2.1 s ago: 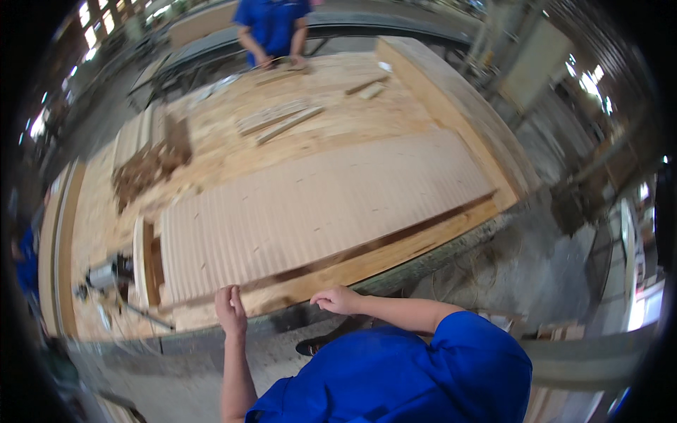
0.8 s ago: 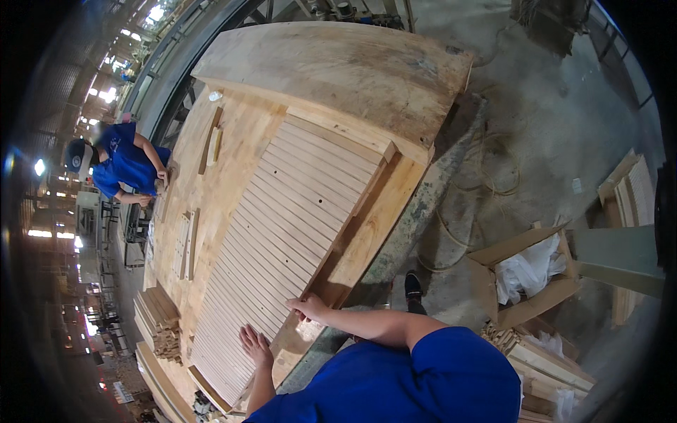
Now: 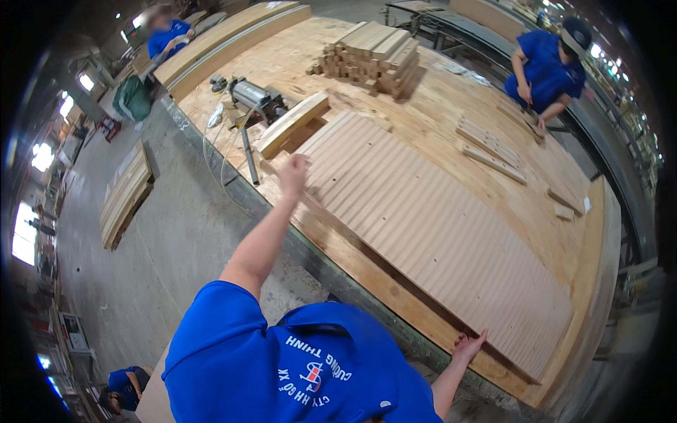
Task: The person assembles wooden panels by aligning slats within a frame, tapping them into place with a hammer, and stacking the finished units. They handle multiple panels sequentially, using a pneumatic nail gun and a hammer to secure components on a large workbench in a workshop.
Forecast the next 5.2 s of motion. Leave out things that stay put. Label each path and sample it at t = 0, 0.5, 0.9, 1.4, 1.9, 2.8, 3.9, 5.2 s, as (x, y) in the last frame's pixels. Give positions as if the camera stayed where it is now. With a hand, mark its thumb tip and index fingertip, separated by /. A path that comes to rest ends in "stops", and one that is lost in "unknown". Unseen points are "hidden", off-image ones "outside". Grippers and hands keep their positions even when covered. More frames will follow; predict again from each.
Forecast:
slatted wooden panel: (428, 231) (420, 215) (416, 211) (413, 229) (474, 265) (479, 268) (486, 262) (484, 277)
tan sandpaper strip: (232, 111) (232, 111) (218, 114) (210, 125) (506, 311) (577, 380) (577, 378) hidden
left hand: (305, 158)/(308, 160) (234, 115)/(235, 117) (239, 110)/(240, 115) (201, 133)/(202, 130) (470, 324)/(484, 303) (466, 242)/(458, 223) (454, 280)/(455, 277) (460, 299)/(457, 298)
right hand: (489, 328)/(474, 327) (495, 330)/(469, 337) (497, 328)/(473, 330) (491, 342)/(470, 337) (479, 314)/(470, 299) (563, 391)/(562, 391) (562, 386)/(564, 386) (569, 372)/(571, 374)

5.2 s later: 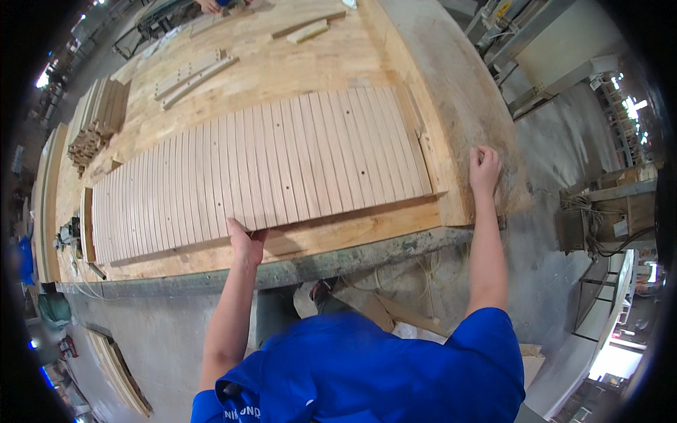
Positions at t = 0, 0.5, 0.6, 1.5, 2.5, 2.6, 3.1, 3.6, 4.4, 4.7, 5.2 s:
slatted wooden panel: (249, 169) (249, 169) (250, 168) (253, 164) (247, 168) (248, 168) (243, 169) (236, 167) (235, 167) (233, 173) (177, 199)
left hand: (228, 216)/(241, 212) (225, 216)/(242, 210) (224, 217)/(242, 211) (224, 219)/(244, 215) (224, 216)/(245, 212) (225, 217)/(246, 213) (230, 221)/(256, 227) (229, 216)/(255, 225) (224, 215)/(246, 217) (240, 210)/(260, 217) (240, 252)/(251, 260)
right hand: (474, 145)/(482, 144) (485, 153)/(489, 157) (484, 153)/(486, 158) (486, 155)/(487, 162) (487, 153)/(487, 159) (487, 154)/(487, 160) (489, 156)/(490, 163) (423, 124)/(432, 125) (432, 112)/(433, 111) (497, 157)/(499, 159) (296, 233)/(297, 227)

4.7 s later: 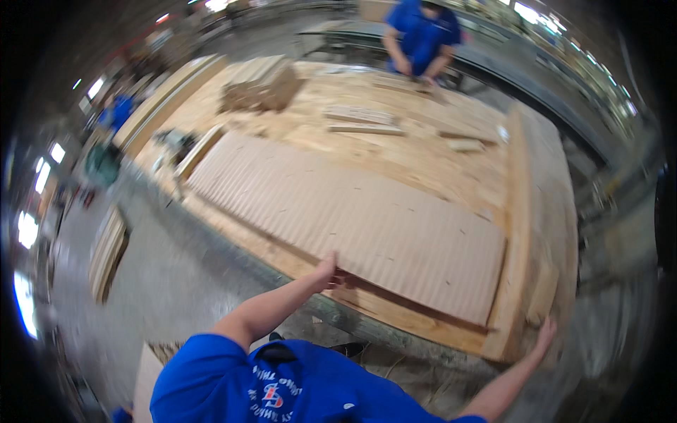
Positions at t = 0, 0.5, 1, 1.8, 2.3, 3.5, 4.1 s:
slatted wooden panel: (349, 220) (293, 206) (281, 195) (260, 187) (246, 192) (113, 192) (101, 185)
left hand: (334, 251)/(344, 267) (315, 280)/(316, 292) (171, 291)/(175, 296) (208, 151)/(210, 162) (193, 153)/(200, 169) (76, 276)/(83, 275) (67, 256)/(76, 258)
right hand: (548, 311)/(548, 314) (371, 295)/(373, 291) (353, 259)/(346, 261) (358, 260)/(360, 259) (338, 246)/(346, 247) (126, 158)/(127, 158) (118, 156)/(119, 157)

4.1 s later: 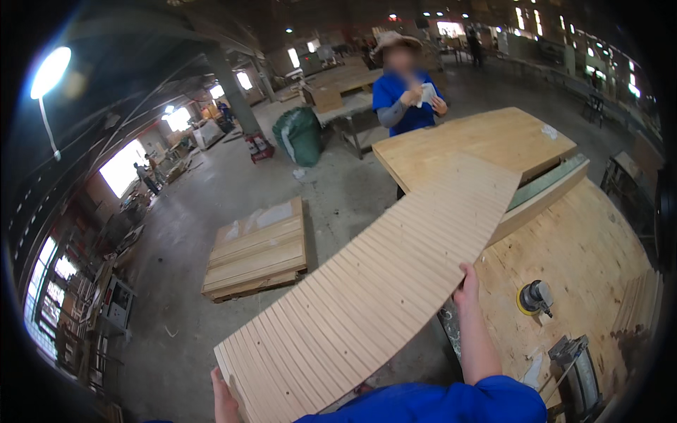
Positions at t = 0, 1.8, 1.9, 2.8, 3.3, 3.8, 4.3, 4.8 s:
slatted wooden panel: (376, 280) (410, 164) stops
left hand: (214, 367)/(237, 368) (340, 283)/(336, 291) (341, 282)/(337, 290) (355, 284)/(352, 287) (334, 276)/(334, 281) (326, 282)/(324, 283) (366, 257)/(367, 261) (326, 189)/(323, 187)
right hand: (463, 263)/(459, 261) (436, 224)/(437, 223) (444, 222)/(445, 222) (454, 247)/(454, 247) (404, 291)/(404, 292) (409, 270)/(409, 270) (458, 224)/(467, 214) (453, 228)/(462, 220)

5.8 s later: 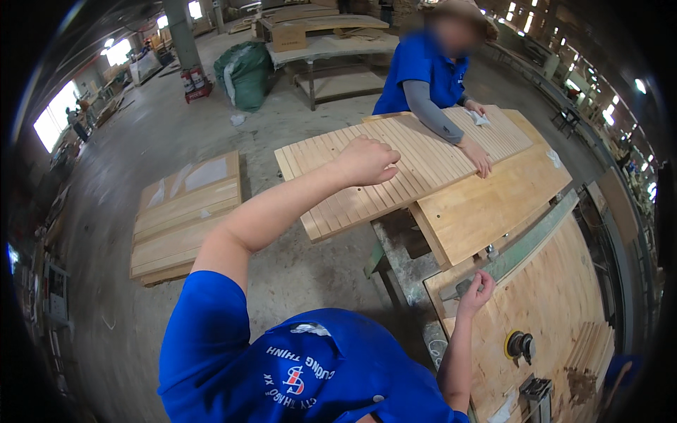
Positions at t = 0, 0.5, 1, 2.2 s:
left hand: (392, 172)/(387, 165) (363, 194)/(362, 184) (379, 264)/(375, 255) outside
right hand: (476, 275)/(477, 274) (281, 247)/(325, 212) (301, 280)/(374, 248) outside

